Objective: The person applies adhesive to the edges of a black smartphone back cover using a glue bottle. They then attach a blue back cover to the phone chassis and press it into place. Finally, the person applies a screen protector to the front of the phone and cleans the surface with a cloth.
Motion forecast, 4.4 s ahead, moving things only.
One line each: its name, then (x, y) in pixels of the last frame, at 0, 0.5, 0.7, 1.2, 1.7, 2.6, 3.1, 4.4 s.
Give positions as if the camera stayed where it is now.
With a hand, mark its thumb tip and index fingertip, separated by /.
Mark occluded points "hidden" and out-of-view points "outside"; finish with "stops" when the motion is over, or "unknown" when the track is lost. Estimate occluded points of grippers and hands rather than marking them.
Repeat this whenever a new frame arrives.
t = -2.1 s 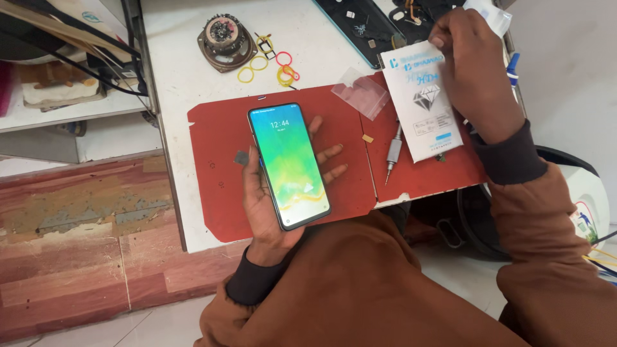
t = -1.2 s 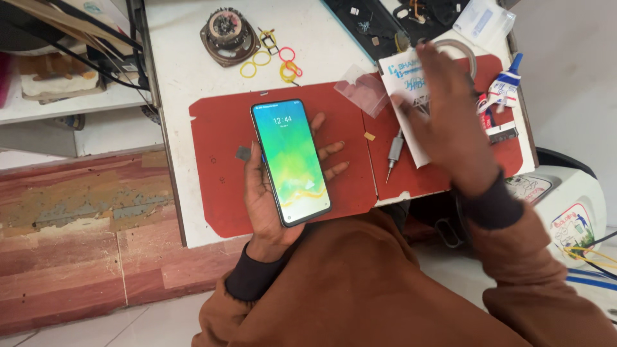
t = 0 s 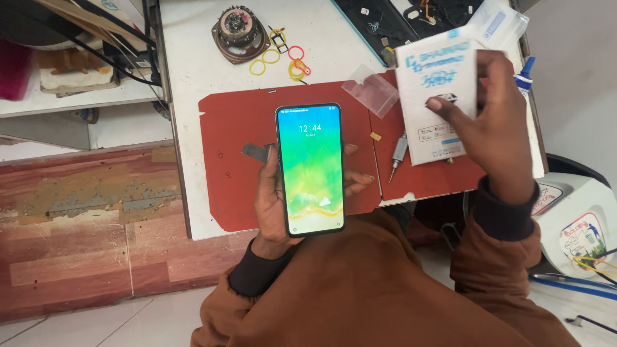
smartphone with green-blue screen: (310, 170) (309, 161) (302, 155) (187, 142) (193, 152) (273, 177) (271, 189) (303, 179)
white screen protector packet: (439, 99) (608, 183) (557, 199) hidden hidden hidden hidden hidden
small black SIM tray: hidden hidden hidden (273, 149) (273, 149) hidden hidden (363, 143)
left hand: (269, 147)/(331, 128) (264, 142)/(328, 124) (252, 136)/(317, 118) (120, 141)/(186, 96) (185, 141)/(205, 113) (265, 174)/(293, 138) (258, 177)/(294, 156) (304, 171)/(332, 154)
right hand: (428, 98)/(468, 63) (596, 152)/outside (541, 180)/(562, 190) (492, 166)/(502, 174) unknown

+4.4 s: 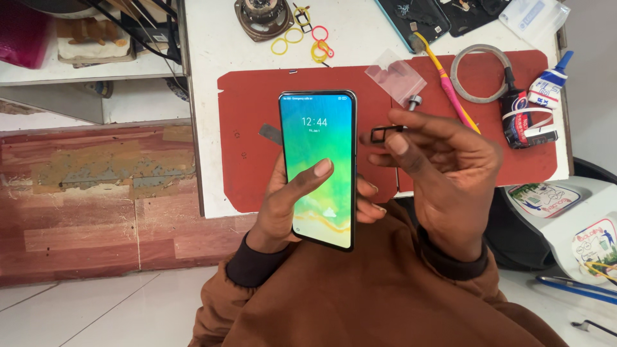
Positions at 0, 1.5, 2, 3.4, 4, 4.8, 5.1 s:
smartphone with green-blue screen: (320, 169) (331, 176) (334, 173) (284, 145) (307, 119) (311, 109) (320, 114)
small black SIM tray: (385, 134) (373, 157) (377, 150) hidden hidden hidden hidden
left hand: (323, 160)/(351, 143) (331, 160)/(365, 152) (334, 158)/(364, 144) (288, 139)/(307, 123) (273, 99)/(312, 80) (285, 95)/(317, 72) (302, 99)/(332, 82)
right hand: (396, 141)/(396, 117) (392, 160)/(385, 134) (393, 143)/(389, 137) (490, 125)/(476, 124) (473, 114)/(491, 109) (520, 88)/(520, 73) unknown

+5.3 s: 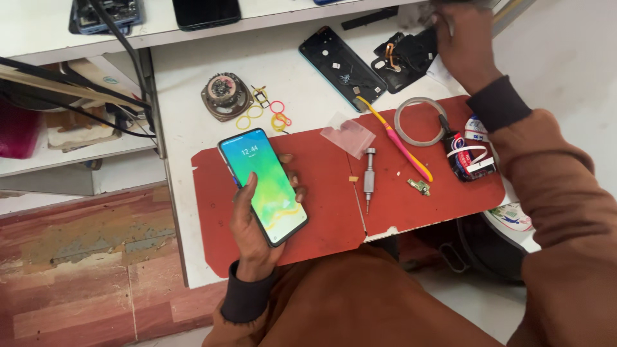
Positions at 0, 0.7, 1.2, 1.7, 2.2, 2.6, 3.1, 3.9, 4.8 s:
smartphone with green-blue screen: (263, 186) (280, 218) (295, 226) (284, 230) (272, 224) (272, 229) (289, 231) (296, 216) (292, 218)
stained white cleaning cloth: (417, 15) (350, 208) (338, 217) (339, 221) (344, 211) (346, 213) (348, 215) (340, 194) (332, 199)
left hand: (250, 176)/(273, 161) (271, 224)/(315, 172) (297, 245)/(328, 206) (291, 243)/(312, 206) (273, 232)/(299, 191) (260, 242)/(310, 191) (266, 240)/(322, 194) (286, 202)/(324, 192) (276, 207)/(323, 194)
right hand: (440, 21)/(430, 14) (392, 146)/(388, 113) (375, 182)/(362, 151) (366, 196)/(364, 183) (367, 179)/(357, 178) (371, 173)/(362, 174) (374, 181)/(362, 178) (352, 174)/(349, 149) (349, 180)/(335, 157)

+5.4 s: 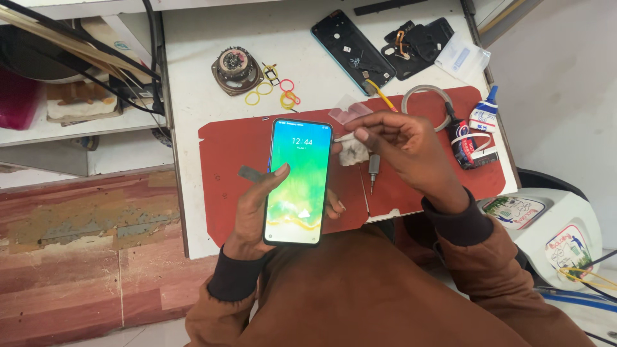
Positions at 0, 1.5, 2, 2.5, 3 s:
smartphone with green-blue screen: (297, 182) (265, 167) (236, 169) (195, 169) (192, 176)
stained white cleaning cloth: (353, 149) (383, 168) (373, 148) (327, 167) (262, 154)
silver precision screwdriver: (374, 165) (396, 183) (394, 170) (393, 155) (393, 155)
left hand: (286, 164)/(334, 154) (242, 149)/(278, 126) (201, 161)/(229, 121) (153, 165)/(181, 121) (152, 173)/(178, 126)
right hand: (361, 136)/(350, 125) (388, 159)/(389, 153) (379, 141)/(379, 135) (337, 160)/(328, 149) (255, 181)/(246, 164)

